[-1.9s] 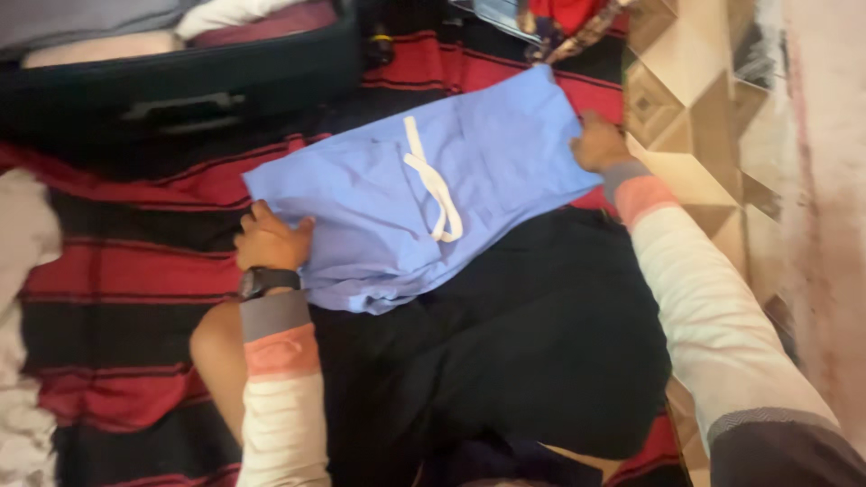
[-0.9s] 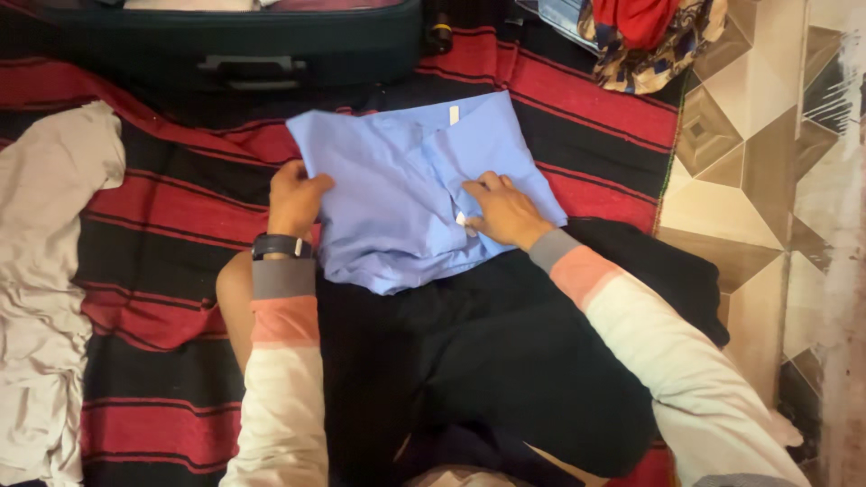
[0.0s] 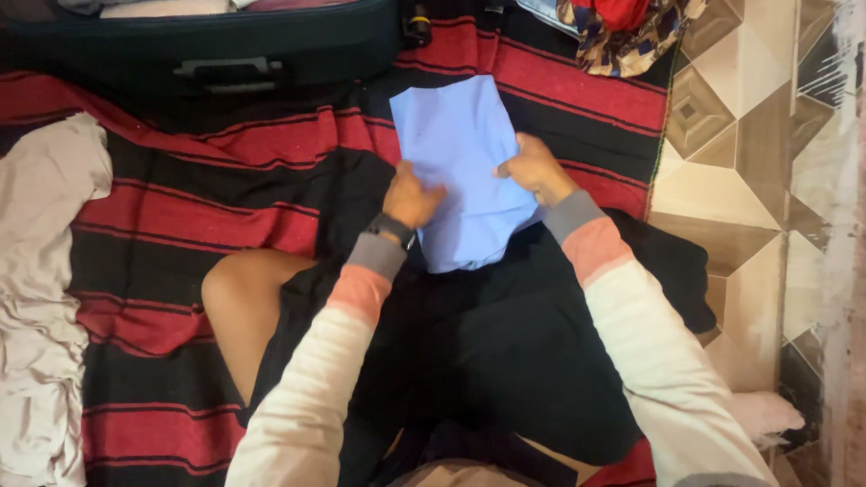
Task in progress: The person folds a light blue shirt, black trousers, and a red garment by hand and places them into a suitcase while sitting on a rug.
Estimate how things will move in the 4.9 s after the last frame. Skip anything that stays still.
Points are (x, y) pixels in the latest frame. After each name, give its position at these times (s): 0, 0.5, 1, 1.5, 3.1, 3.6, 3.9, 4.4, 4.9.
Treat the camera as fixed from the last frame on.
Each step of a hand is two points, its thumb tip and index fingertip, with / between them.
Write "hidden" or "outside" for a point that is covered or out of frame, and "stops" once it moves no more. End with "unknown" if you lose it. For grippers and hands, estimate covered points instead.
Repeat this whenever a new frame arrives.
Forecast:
light blue garment: (463, 173) (464, 163) (400, 166) (389, 170) outside outside outside outside outside
left hand: (444, 187)/(409, 161) (433, 156)/(411, 151) (393, 215)/(348, 196) (354, 179)/(315, 163) outside outside unknown
right hand: (491, 169)/(494, 149) (504, 165)/(517, 147) (471, 161)/(493, 136) (460, 178)/(457, 144) unknown

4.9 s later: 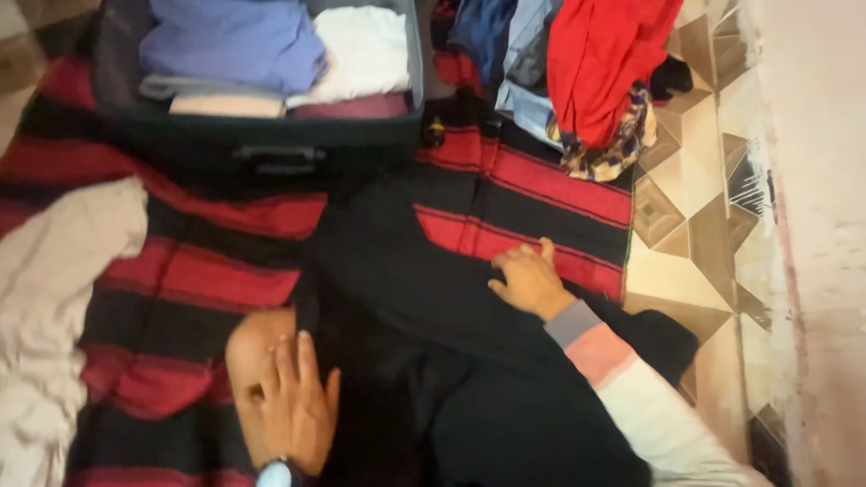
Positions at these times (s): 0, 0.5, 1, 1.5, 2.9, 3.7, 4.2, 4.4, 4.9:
black garment: (474, 352) (451, 330) (459, 348) (491, 365) (536, 406) stops
red garment with patterned part: (606, 61) (606, 61) (606, 61) (606, 61) (560, 185) (403, 196) (389, 218) (389, 222) (441, 281)
left hand: (332, 373)/(301, 336) (277, 381)/(258, 379) (366, 298)/(339, 265) (409, 206)/(401, 190) (447, 262)/(460, 251) (376, 226)/(346, 173) (372, 343)/(328, 295) (312, 360)/(300, 341) (379, 313)/(377, 240)
right hand: (493, 290)/(496, 269) (520, 291)/(524, 256) (502, 315)/(501, 282) (517, 286)/(514, 264) (508, 296)/(506, 293) (470, 306)/(466, 294) (542, 201)/(558, 172) (568, 178)/(572, 173) (638, 443)/(604, 428)

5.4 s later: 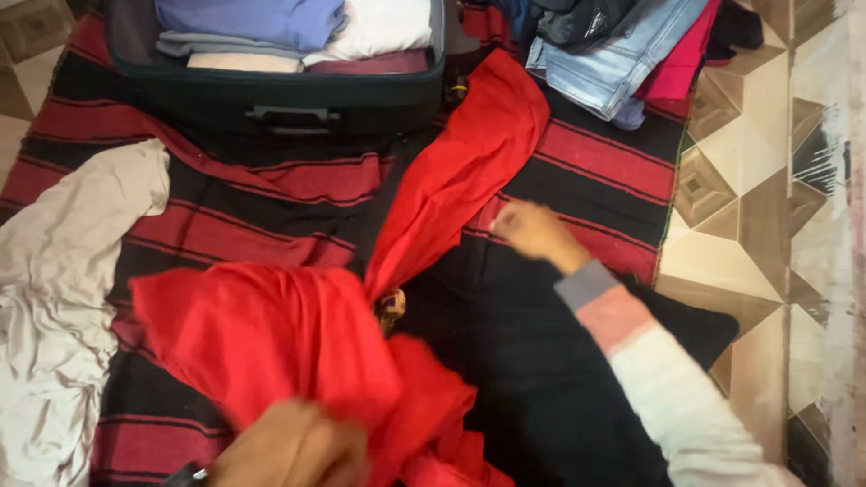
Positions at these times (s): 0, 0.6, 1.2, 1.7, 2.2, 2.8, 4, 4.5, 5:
red garment with patterned part: (345, 318) (364, 280) (343, 256) (373, 247) (448, 235) (456, 229) (462, 249) (458, 226) (438, 233)
left hand: (351, 446)/(343, 444) (339, 269)/(318, 239) (155, 132)/(107, 97) (196, 231)/(202, 211) (342, 240)/(339, 206) (348, 223)/(336, 216) (365, 235)/(363, 228) (339, 223)/(311, 175) (314, 222)/(308, 203)
right hand: (493, 226)/(501, 225) (502, 191)/(500, 186) (691, 165)/(681, 149) (583, 218)/(599, 192) (686, 195)/(685, 185) (616, 201)/(630, 198) (742, 157)/(725, 152) (695, 182)/(696, 166) (667, 203)/(677, 195)

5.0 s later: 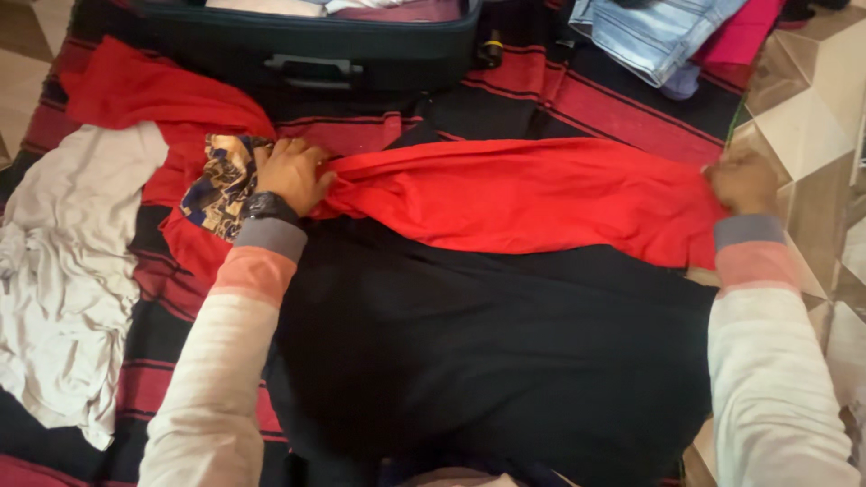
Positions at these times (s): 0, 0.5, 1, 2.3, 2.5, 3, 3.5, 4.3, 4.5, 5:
red garment with patterned part: (460, 192) (438, 196) (428, 195) (416, 199) (441, 201) (456, 206) (449, 197) (466, 221) (492, 203) (488, 205)
left hand: (332, 177)/(326, 156) (320, 139)/(314, 145) (330, 142)/(318, 140) (316, 167)/(313, 165) (319, 166)/(316, 164) (329, 171)/(327, 173) (306, 149)/(303, 148) (224, 159)/(214, 161) (265, 177)/(264, 171) (334, 176)/(328, 169)
right hand: (711, 166)/(724, 158) (527, 194)/(525, 176) (516, 246)/(516, 229) (527, 214)/(529, 191) (592, 179)/(594, 166) (687, 181)/(690, 184) (706, 157)/(719, 163) outside outside (836, 167)/(839, 161)

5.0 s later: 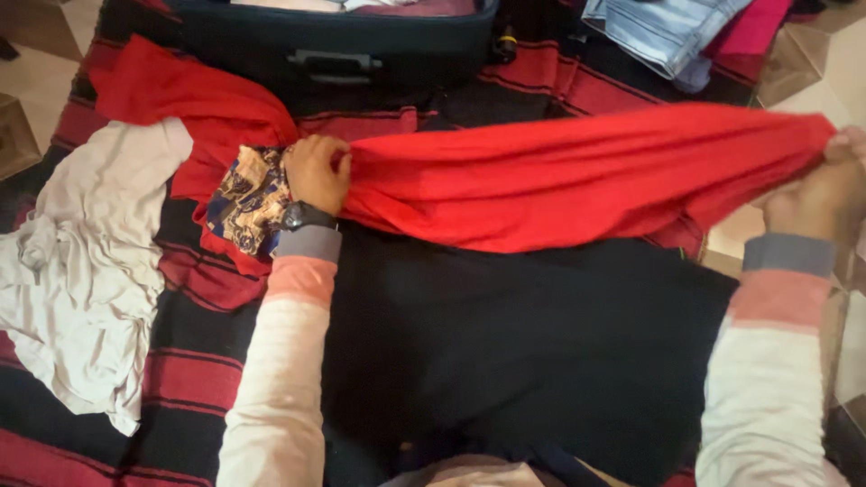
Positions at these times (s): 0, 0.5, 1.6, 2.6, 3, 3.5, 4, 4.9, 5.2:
red garment with patterned part: (494, 183) (500, 179) (416, 189) (413, 183) (413, 181) (413, 180) (409, 177) (411, 188) (426, 180)
left hand: (347, 153)/(341, 146) (340, 129)/(340, 121) (375, 225)/(369, 225) (404, 201)/(406, 204) (397, 196)/(403, 201) (402, 195)/(399, 193) (400, 199)/(387, 198) (403, 202)/(391, 198) (394, 198)/(390, 198)
right hand: (834, 144)/(836, 138) (838, 140)/(840, 138) (423, 221)/(409, 212) (423, 191)/(419, 191) (422, 191)/(415, 190) (428, 185)/(428, 186) (421, 190)/(419, 190) (434, 195)/(434, 187) (473, 136)/(472, 137)

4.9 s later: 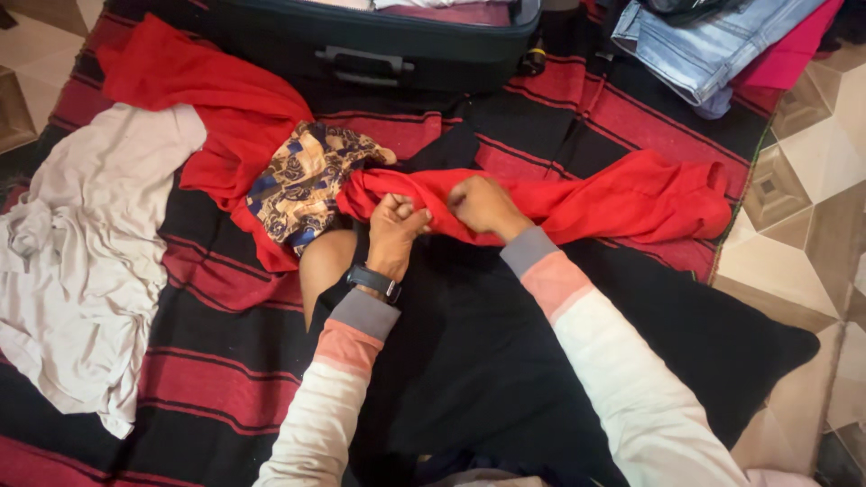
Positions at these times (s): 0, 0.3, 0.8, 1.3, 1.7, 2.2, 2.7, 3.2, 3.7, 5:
red garment with patterned part: (436, 196) (452, 190) (473, 183) (462, 193) (479, 185) (527, 161) (559, 184) (530, 137) (520, 250) (478, 198)
left hand: (427, 211)/(416, 206) (420, 206)/(416, 206) (418, 212)/(411, 215) (393, 207)/(394, 196) (385, 193)/(379, 176) (350, 162)/(352, 155) (375, 154)/(371, 152) (203, 133)/(204, 133) (208, 130)/(217, 127) (371, 146)/(353, 132)
right hand: (458, 205)/(457, 196) (502, 148)/(500, 149) (553, 127)/(558, 124) (508, 204)/(511, 197) (671, 170)/(689, 174) (790, 146)/(794, 135) outside outside outside (687, 170)/(705, 151)

